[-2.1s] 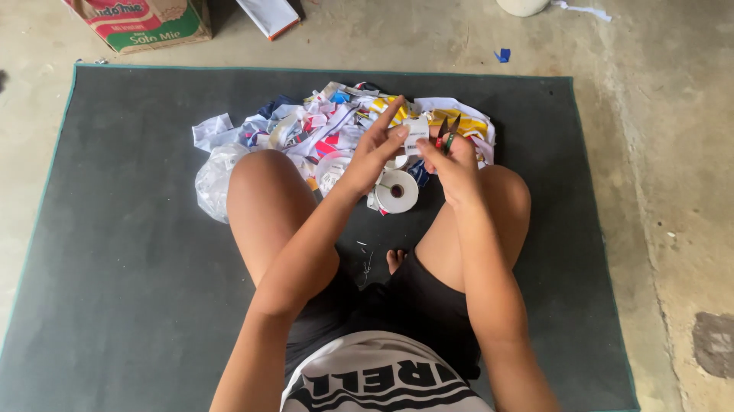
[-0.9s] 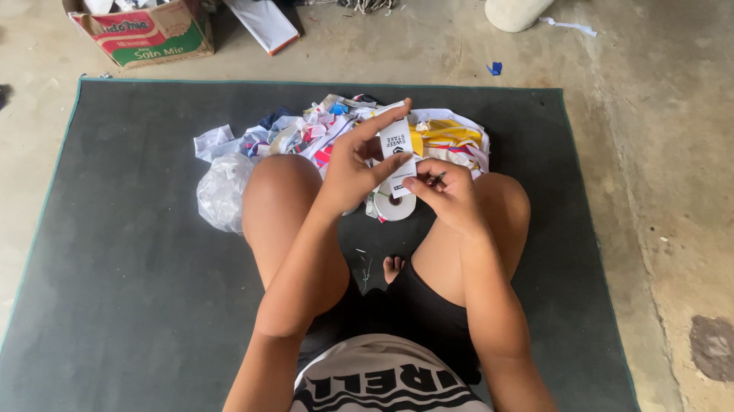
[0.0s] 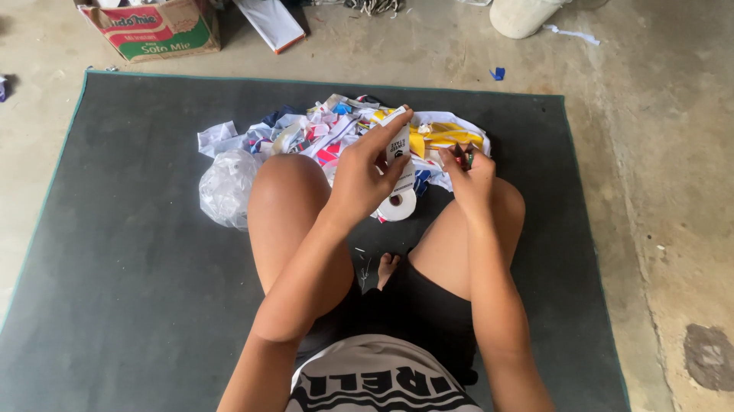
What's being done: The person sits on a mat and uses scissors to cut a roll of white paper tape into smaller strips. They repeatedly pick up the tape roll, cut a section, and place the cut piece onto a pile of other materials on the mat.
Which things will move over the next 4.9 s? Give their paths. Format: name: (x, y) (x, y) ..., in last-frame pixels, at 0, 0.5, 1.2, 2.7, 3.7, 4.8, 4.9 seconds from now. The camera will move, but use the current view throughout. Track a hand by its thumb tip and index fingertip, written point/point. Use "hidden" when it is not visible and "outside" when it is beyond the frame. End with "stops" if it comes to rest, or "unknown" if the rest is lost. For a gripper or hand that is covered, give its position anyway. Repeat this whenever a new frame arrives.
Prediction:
small thread snips: (462, 158) (457, 158) (438, 151) (430, 155) (425, 155) (416, 163) (415, 163)
white printed label tape: (398, 154) (398, 169) (375, 155) (397, 174) (382, 163) (390, 173) (391, 172)
left hand: (403, 158)/(409, 112) (406, 169)/(414, 126) (380, 161)/(389, 123) (405, 180)/(411, 130) (389, 156)/(394, 128) (398, 173)/(403, 137) (398, 172)/(402, 137)
right hand: (443, 148)/(447, 152) (438, 150)/(444, 152) (419, 147)/(428, 151) (410, 148)/(419, 152) (404, 150)/(415, 155) (423, 145)/(418, 166) (422, 145)/(417, 166)

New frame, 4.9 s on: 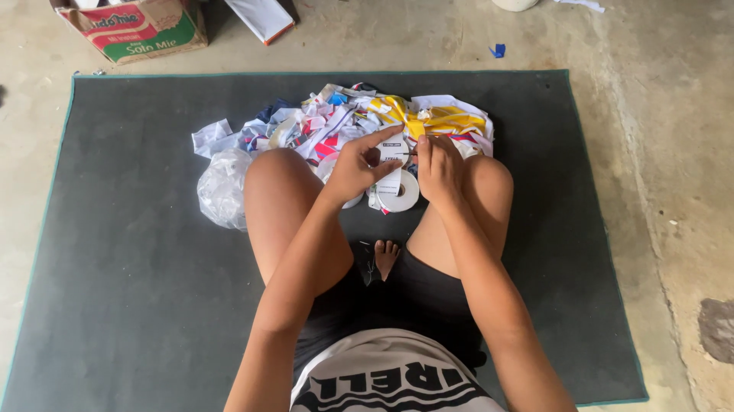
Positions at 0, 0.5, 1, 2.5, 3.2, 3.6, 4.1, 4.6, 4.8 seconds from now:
small thread snips: (415, 154) (414, 154) (412, 157) (411, 158) (410, 160) (409, 159) (431, 140) (447, 138) (451, 137)
white printed label tape: (391, 166) (392, 165) (393, 167) (393, 169) (393, 169) (393, 169) (391, 143) (413, 142) (416, 142)
short white label piece: hidden hidden hidden hidden hidden hidden (389, 180) (387, 170) (378, 162)
left hand: (398, 166)/(401, 129) (400, 166)/(402, 132) (399, 166)/(402, 132) (403, 167)/(402, 128) (403, 170)/(402, 128) (403, 171)/(404, 129) (399, 169)/(398, 124) (393, 158)/(388, 124) (381, 147)/(370, 126)
right hand: (421, 136)/(418, 158) (421, 134)/(417, 159) (418, 136)/(416, 161) (419, 134)/(420, 160) (418, 136)/(422, 159) (414, 137)/(419, 157) (447, 121)/(419, 149) (423, 134)/(430, 144) (426, 133)/(432, 141)

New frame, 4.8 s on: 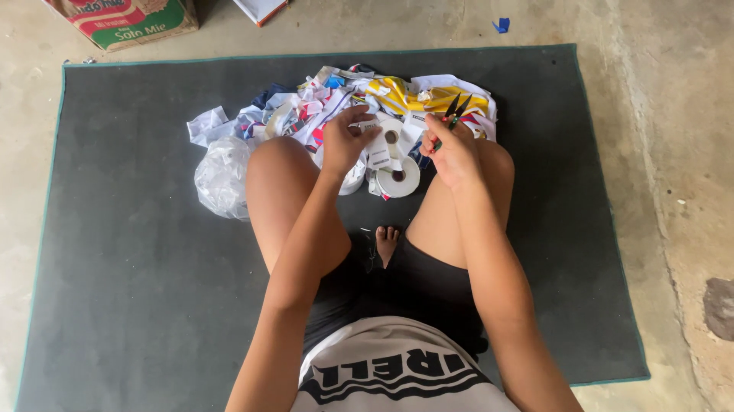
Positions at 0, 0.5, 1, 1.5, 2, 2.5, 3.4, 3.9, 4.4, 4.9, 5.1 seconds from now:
small thread snips: (451, 119) (453, 128) (448, 131) (450, 121) (444, 136) (440, 141) (429, 138) stops
white printed label tape: (414, 125) (415, 134) (408, 139) (416, 124) (416, 116) (402, 116) (407, 150) stops
left hand: (378, 131)/(367, 110) (339, 153)/(333, 150) (331, 159)/(316, 170) (400, 100)/(403, 91) (419, 121)/(403, 59) (406, 133)/(403, 73) (407, 157)/(416, 114) stops
right hand: (425, 115)/(431, 124) (428, 124)/(437, 132) (422, 132)/(427, 136) (426, 121)/(431, 125) (422, 139)/(431, 149) (422, 146)/(419, 140) (440, 118)/(433, 143) stops

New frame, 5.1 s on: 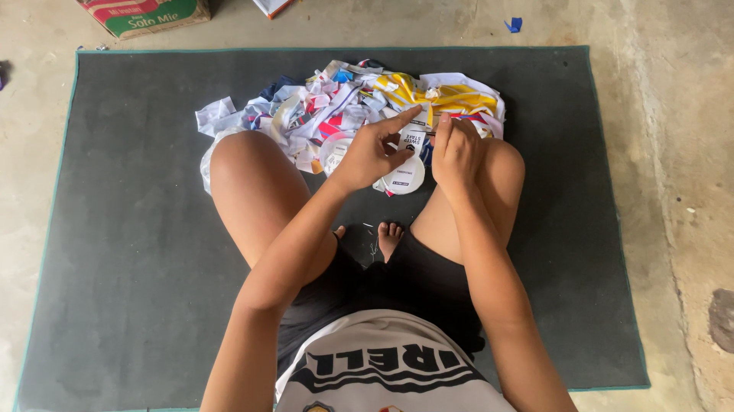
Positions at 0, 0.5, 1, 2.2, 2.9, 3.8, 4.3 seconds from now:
small thread snips: (430, 133) (430, 133) (430, 131) (429, 134) (454, 119) (479, 118) (458, 114)
white printed label tape: (409, 147) (409, 147) (411, 146) (413, 148) (419, 128) (436, 128) (429, 127)
short white label piece: hidden hidden hidden hidden (408, 174) (312, 157) hidden
left hand: (411, 151)/(421, 108) (411, 151)/(421, 108) (408, 153)/(417, 114) (411, 156)/(419, 115) (414, 163)/(428, 115) (337, 154)/(329, 154) (382, 135)/(369, 133)
right hand: (446, 113)/(436, 142) (446, 112)/(438, 142) (447, 113)/(439, 142) (445, 113)/(441, 141) (429, 118)/(437, 131) (451, 112)/(457, 121) (434, 110)/(441, 117)

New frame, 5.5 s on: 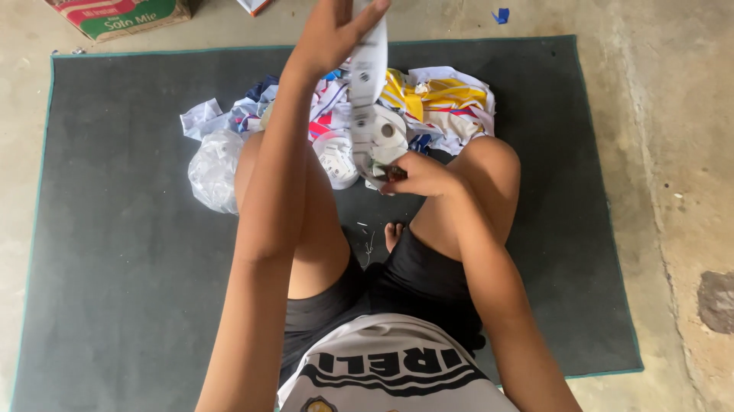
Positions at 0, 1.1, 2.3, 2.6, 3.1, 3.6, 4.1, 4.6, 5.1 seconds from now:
small thread snips: (392, 173) (473, 109) (427, 122) (425, 116) (451, 99) (427, 110) (425, 115) (420, 119) (415, 122)
white printed label tape: (367, 80) (421, 101) (381, 105) (370, 99) (391, 104) (385, 128) (383, 134) (386, 131) (391, 134)
left hand: (378, 10)/(369, 7) (401, 81)/(404, 39) (384, 93)/(372, 35) (377, 96)/(376, 51) (394, 116)/(395, 75) (392, 131)/(397, 90) (389, 141)/(392, 86) (394, 143)/(391, 86) (400, 146)/(396, 87)
right hand: (381, 188)/(394, 183) (425, 113)/(436, 123) (386, 130)/(402, 139) (394, 121)/(396, 111) (477, 67)/(444, 106) (442, 82)/(437, 118) (436, 90)/(430, 126) (428, 96)/(424, 115) (422, 98)/(422, 117)

